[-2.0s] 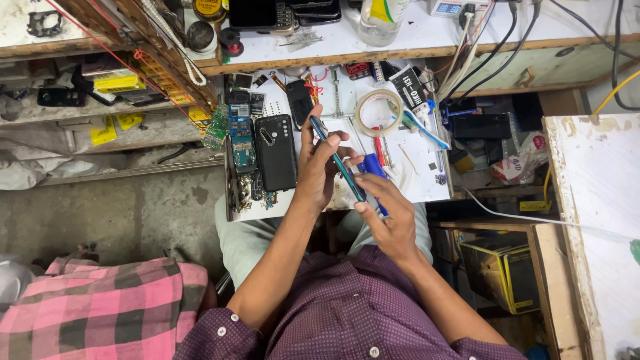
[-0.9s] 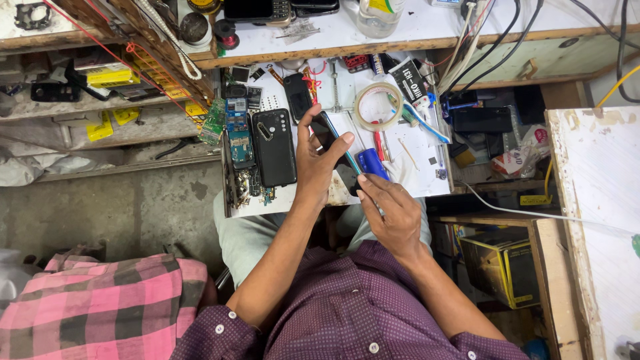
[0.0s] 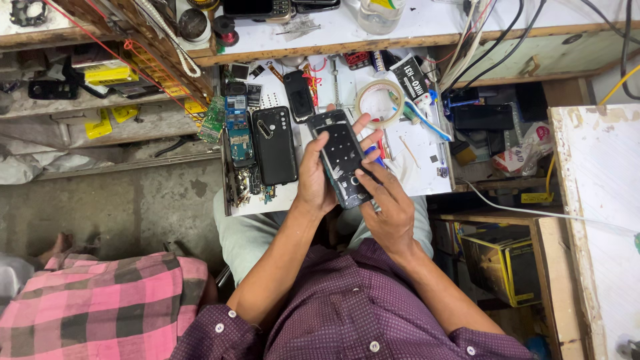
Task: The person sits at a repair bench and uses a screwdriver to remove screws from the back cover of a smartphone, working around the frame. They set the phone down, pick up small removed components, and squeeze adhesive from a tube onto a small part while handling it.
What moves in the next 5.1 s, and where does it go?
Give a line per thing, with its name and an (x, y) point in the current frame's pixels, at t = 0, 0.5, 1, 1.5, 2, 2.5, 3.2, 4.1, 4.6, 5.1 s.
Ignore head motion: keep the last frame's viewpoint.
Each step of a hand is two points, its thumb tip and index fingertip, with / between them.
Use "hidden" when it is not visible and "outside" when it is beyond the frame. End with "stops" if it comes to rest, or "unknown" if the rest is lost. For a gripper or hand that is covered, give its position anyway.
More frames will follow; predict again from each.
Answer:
black smartphone with back cover off: (341, 158) (350, 184) (355, 160) (319, 167) (317, 168) (315, 168) (322, 180) (313, 224) stops
blue-handled electric screwdriver: (377, 162) (377, 162) (377, 162) (377, 162) (377, 162) (375, 182) (405, 205) (373, 236) (366, 235) (366, 236)
left hand: (323, 137)/(335, 107) (351, 166)/(381, 164) (299, 140)/(331, 149) (323, 167)/(312, 146) (323, 164)/(297, 130) (321, 165)/(294, 130) (327, 168)/(307, 142) (324, 218)/(321, 186) (324, 221)/(324, 189) (325, 222)/(324, 190)
right hand: (369, 196)/(359, 170) (385, 160)/(400, 126) (385, 177)/(391, 151) (356, 200)/(354, 190) (378, 199)/(386, 183) (375, 186)/(383, 160) (419, 184)/(402, 176) (366, 236)/(375, 215) (360, 235)/(369, 216) (361, 236)/(371, 218)

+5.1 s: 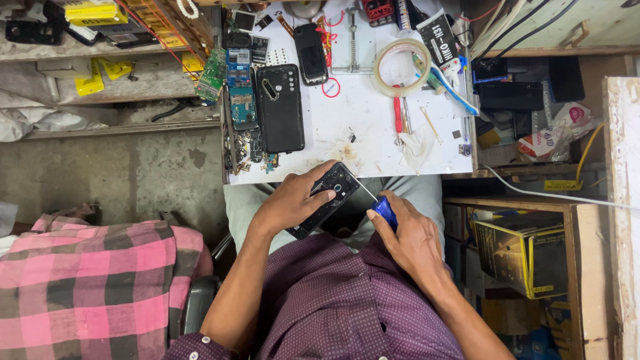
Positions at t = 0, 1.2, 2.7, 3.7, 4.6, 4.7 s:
black smartphone with back cover off: (322, 200) (325, 199) (327, 199) (335, 213) (354, 154) (348, 146)
blue-handled electric screwdriver: (385, 212) (390, 212) (393, 210) (395, 201) (395, 190) (389, 191)
left hand: (333, 195)/(335, 161) (335, 196)/(334, 161) (339, 193)/(338, 159) (350, 209)/(358, 187) (345, 181)/(340, 131) (356, 168)/(352, 137)
right hand: (373, 214)/(385, 194) (376, 213)/(391, 189) (380, 212)/(393, 187) (367, 205)/(378, 186) (390, 161)/(404, 163) (386, 164)/(400, 164)

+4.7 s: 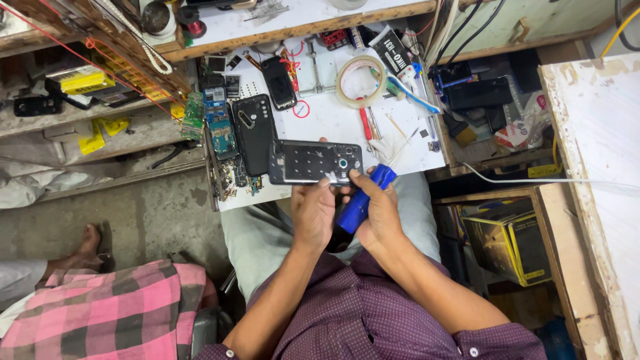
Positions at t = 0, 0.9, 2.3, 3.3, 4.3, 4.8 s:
black smartphone with back cover off: (316, 163) (301, 153) (303, 154) (308, 154) (313, 157) (316, 159)
blue-handled electric screwdriver: (364, 199) (378, 207) (379, 208) (383, 206) (381, 201) (380, 199)
left hand: (325, 182)/(319, 154) (315, 163)/(309, 147) (315, 165)/(310, 147) (320, 167)/(313, 144) (326, 171)/(324, 153) (328, 174)/(326, 159)
right hand: (354, 174)/(369, 172) (366, 208)/(377, 195) (365, 209)/(374, 198) (367, 207)/(380, 192) (365, 203)/(376, 191) (361, 200)/(373, 189)

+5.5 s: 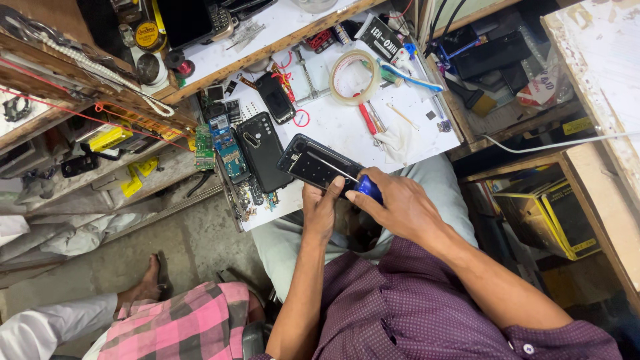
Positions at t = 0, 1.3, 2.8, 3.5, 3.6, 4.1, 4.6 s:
black smartphone with back cover off: (320, 166) (323, 167) (310, 208) stops
blue-handled electric screwdriver: (369, 189) (374, 179) (392, 205) (389, 203) (389, 203) (386, 201) (378, 197)
left hand: (339, 178)/(339, 171) (343, 179)/(341, 167) (315, 213)/(300, 168) stops
right hand: (351, 198)/(363, 189) (354, 186)/(368, 172) (377, 212)/(388, 189) (374, 211)/(384, 187) (375, 211)/(386, 187) (372, 210)/(383, 185) (366, 205)/(375, 180)

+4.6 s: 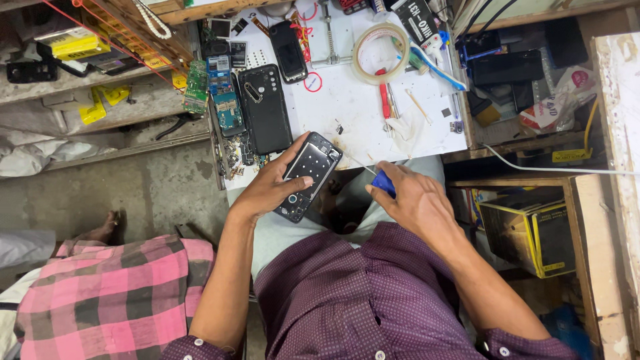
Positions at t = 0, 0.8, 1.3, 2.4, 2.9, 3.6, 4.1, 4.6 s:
black smartphone with back cover off: (308, 177) (307, 177) (307, 176) (309, 179) (308, 178) (316, 177) (321, 189) (321, 191)
blue-handled electric screwdriver: (383, 184) (377, 180) (375, 177) (376, 178) (385, 177) (386, 194) (388, 191) (382, 199)
left hand: (312, 184)/(308, 134) (310, 183)/(305, 137) (313, 183)/(307, 136) (314, 185)/(310, 140) (314, 185)/(309, 139) (320, 182)/(314, 147) (323, 195)/(321, 157) (326, 196)/(325, 168)
right hand: (370, 189)/(382, 165) (367, 186)/(379, 160) (364, 182)/(378, 156) (364, 184)/(377, 158) (373, 182)/(386, 160) (372, 196)/(383, 176) (375, 193)/(385, 175) (367, 204)/(380, 179)

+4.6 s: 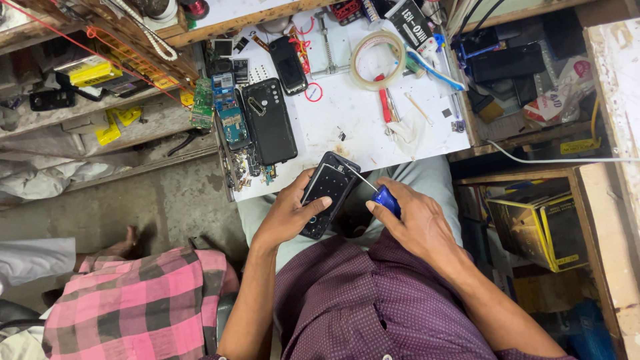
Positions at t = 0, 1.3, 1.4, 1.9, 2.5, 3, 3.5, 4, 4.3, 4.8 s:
black smartphone with back cover off: (326, 195) (324, 190) (324, 191) (329, 195) (339, 205) (321, 159) (299, 156) stops
blue-handled electric screwdriver: (386, 200) (396, 202) (394, 202) (390, 201) (399, 189) (378, 191) (388, 207) (388, 200) stops
left hand: (331, 200)/(329, 172) (328, 194)/(322, 166) (330, 196)/(323, 166) (334, 201)/(329, 169) (342, 213)/(344, 180) (310, 168)/(301, 151) (309, 154)/(303, 144) (307, 160)/(299, 153) stops
right hand: (372, 206)/(383, 181) (381, 207)/(390, 189) (379, 206)/(387, 188) (375, 205)/(383, 186) (369, 191)/(381, 167) (354, 176)/(375, 156) (378, 183)/(369, 169) (377, 206)/(385, 179) stops

